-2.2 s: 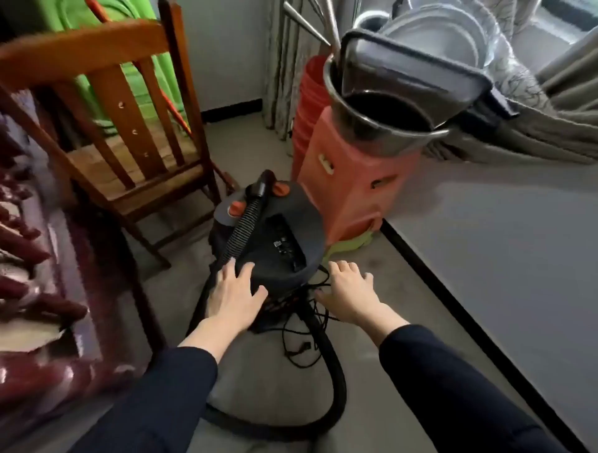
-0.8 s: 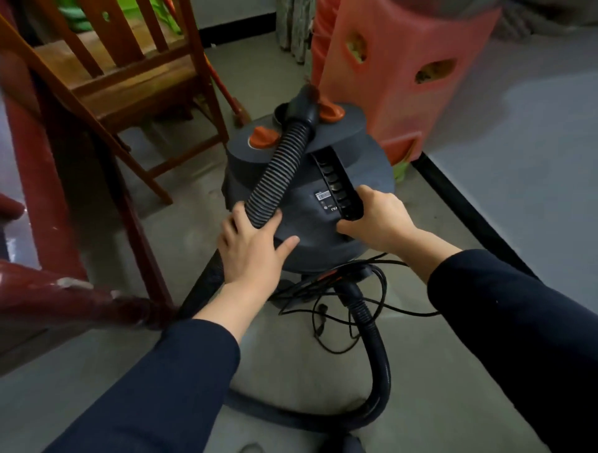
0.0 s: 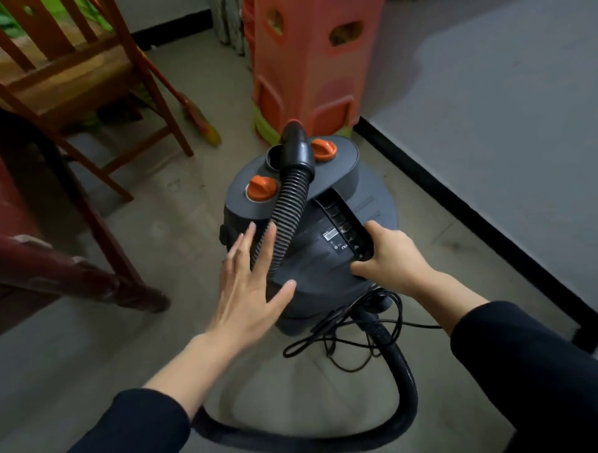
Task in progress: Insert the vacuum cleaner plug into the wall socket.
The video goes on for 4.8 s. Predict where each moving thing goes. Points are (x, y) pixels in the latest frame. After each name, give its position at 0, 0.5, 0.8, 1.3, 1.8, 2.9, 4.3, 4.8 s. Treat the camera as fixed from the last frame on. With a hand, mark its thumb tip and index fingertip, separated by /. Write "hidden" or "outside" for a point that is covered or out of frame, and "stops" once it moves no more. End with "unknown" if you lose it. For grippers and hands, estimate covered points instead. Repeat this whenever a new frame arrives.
grey canister vacuum cleaner: (313, 238) (318, 252) (297, 260) (236, 295) (188, 343) (186, 357) stops
black ribbed vacuum hose with nozzle: (215, 430) (211, 380) (197, 424) outside outside outside stops
black power cord with plug: (350, 332) (354, 354) (336, 364) (295, 412) outside (304, 373) outside outside
left hand: (293, 281)/(269, 220) (299, 265)/(276, 203) (277, 307)/(245, 240) (237, 386)/(170, 331) outside/(101, 424) (304, 406)/(275, 393) outside (497, 374)/(516, 367)
right hand: (352, 261)/(369, 245) (358, 250)/(354, 226) (340, 263)/(328, 234) (284, 284)/(254, 258) (227, 342)/(191, 318) (305, 343)/(301, 363) outside outside

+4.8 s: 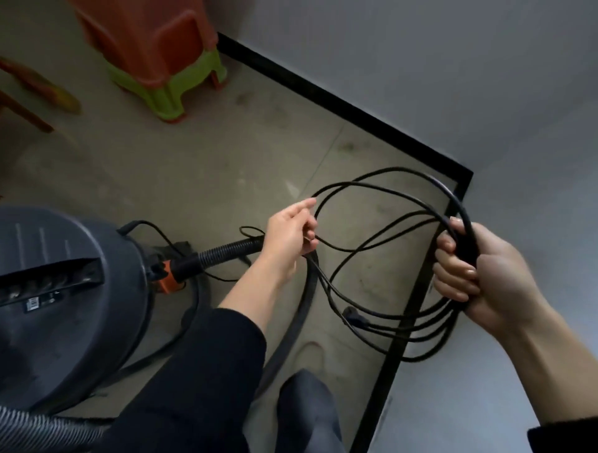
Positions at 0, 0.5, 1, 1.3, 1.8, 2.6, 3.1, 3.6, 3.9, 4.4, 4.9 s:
black power cord with plug: (402, 271) (454, 259) (410, 279) (380, 320) outside outside outside outside outside outside outside
left hand: (302, 214)/(314, 203) (397, 330)/(410, 269) (384, 325)/(390, 324) (357, 369)/(367, 366) outside outside outside outside outside outside outside
right hand: (451, 217)/(453, 246) (512, 194)/(518, 203) (488, 232)/(447, 220) (428, 266)/(416, 258) outside outside outside outside outside outside outside

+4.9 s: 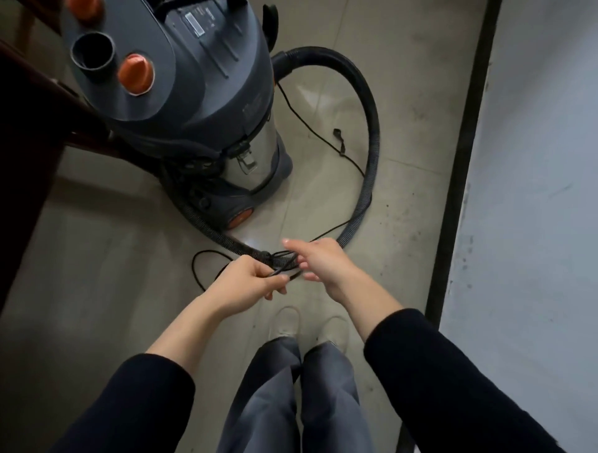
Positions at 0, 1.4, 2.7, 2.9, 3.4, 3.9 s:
black power cord with plug: (278, 263) (256, 289) (253, 276) (251, 277) (222, 280) (199, 274)
left hand: (291, 273)/(287, 293) (207, 308)/(207, 303) (253, 290)/(249, 281) (265, 276)/(258, 275) (210, 300)/(215, 297) (173, 328)/(171, 325)
right hand: (281, 241)/(288, 259) (329, 257)/(327, 248) (269, 261)/(269, 256) (255, 261)/(257, 264) (230, 239)/(236, 252) (218, 147)/(238, 178)

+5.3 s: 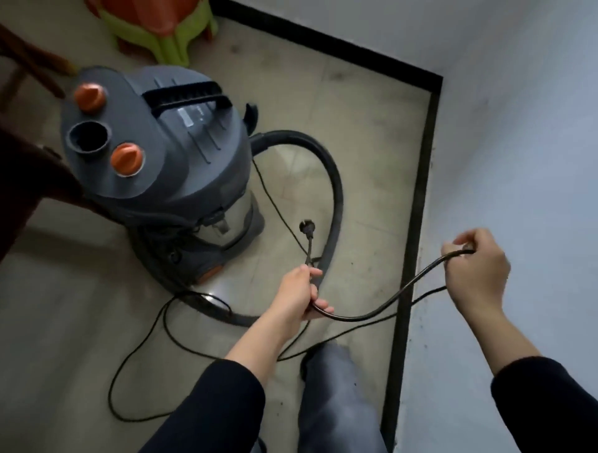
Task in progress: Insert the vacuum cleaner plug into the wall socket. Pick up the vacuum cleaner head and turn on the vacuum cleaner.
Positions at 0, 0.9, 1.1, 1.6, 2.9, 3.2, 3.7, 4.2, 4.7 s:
black power cord with plug: (346, 316) outside outside (477, 64) (461, 82) (463, 79) (453, 88) (411, 62) (345, 271)
left hand: (303, 270)/(319, 275) (485, 83)/(492, 93) (489, 81)/(493, 89) (440, 98)/(441, 104) (436, 96)/(436, 102) (437, 93)/(438, 98) (433, 98)/(434, 102) (375, 107)/(370, 108) (281, 185)/(280, 184)
right hand: (447, 243)/(451, 243) (520, 68)/(505, 77) (513, 32)/(507, 44) (475, 92)/(465, 98) (472, 98)/(465, 102) (473, 98)/(465, 101) (476, 98)/(471, 99) (396, 96)/(398, 92) (299, 158)/(301, 161)

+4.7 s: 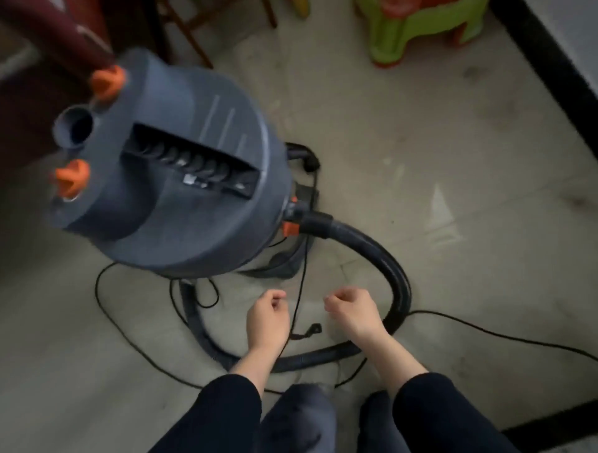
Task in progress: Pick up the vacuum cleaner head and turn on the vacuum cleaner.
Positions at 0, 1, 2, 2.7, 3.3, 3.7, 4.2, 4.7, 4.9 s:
black ribbed vacuum hose with nozzle: (322, 356) (250, 368) outside hidden hidden hidden hidden hidden hidden
left hand: (279, 299)/(284, 294) (242, 367)/(251, 372) outside/(55, 449) outside unknown
right hand: (326, 296)/(323, 302) (262, 362)/(265, 353) outside unknown

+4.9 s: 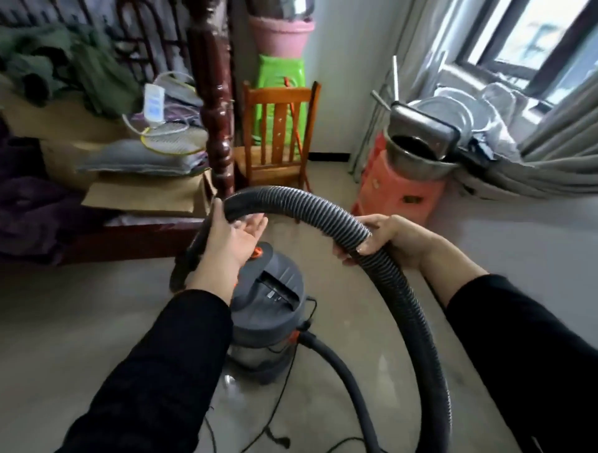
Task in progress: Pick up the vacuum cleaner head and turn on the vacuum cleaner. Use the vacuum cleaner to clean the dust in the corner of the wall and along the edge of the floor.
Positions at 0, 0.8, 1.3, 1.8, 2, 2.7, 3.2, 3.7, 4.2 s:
black ribbed vacuum hose with nozzle: (374, 257) (571, 293) (523, 314) (378, 285) (351, 280) (349, 277) (369, 286) (444, 312) (480, 290)
left hand: (221, 198)/(247, 206) (595, 329)/(580, 314) (527, 384)/(511, 365) (307, 279)/(306, 276) (265, 258)/(260, 253) (254, 248)/(256, 254) (274, 247)/(268, 243) (395, 275)/(393, 283) (453, 263)/(455, 274)
right hand: (360, 260)/(329, 244) (555, 235)/(542, 243) (496, 259)/(505, 256) (362, 283)/(365, 277) (338, 277)/(344, 275) (335, 274)/(340, 274) (356, 279)/(359, 279) (427, 302)/(430, 302) (470, 287)/(472, 287)

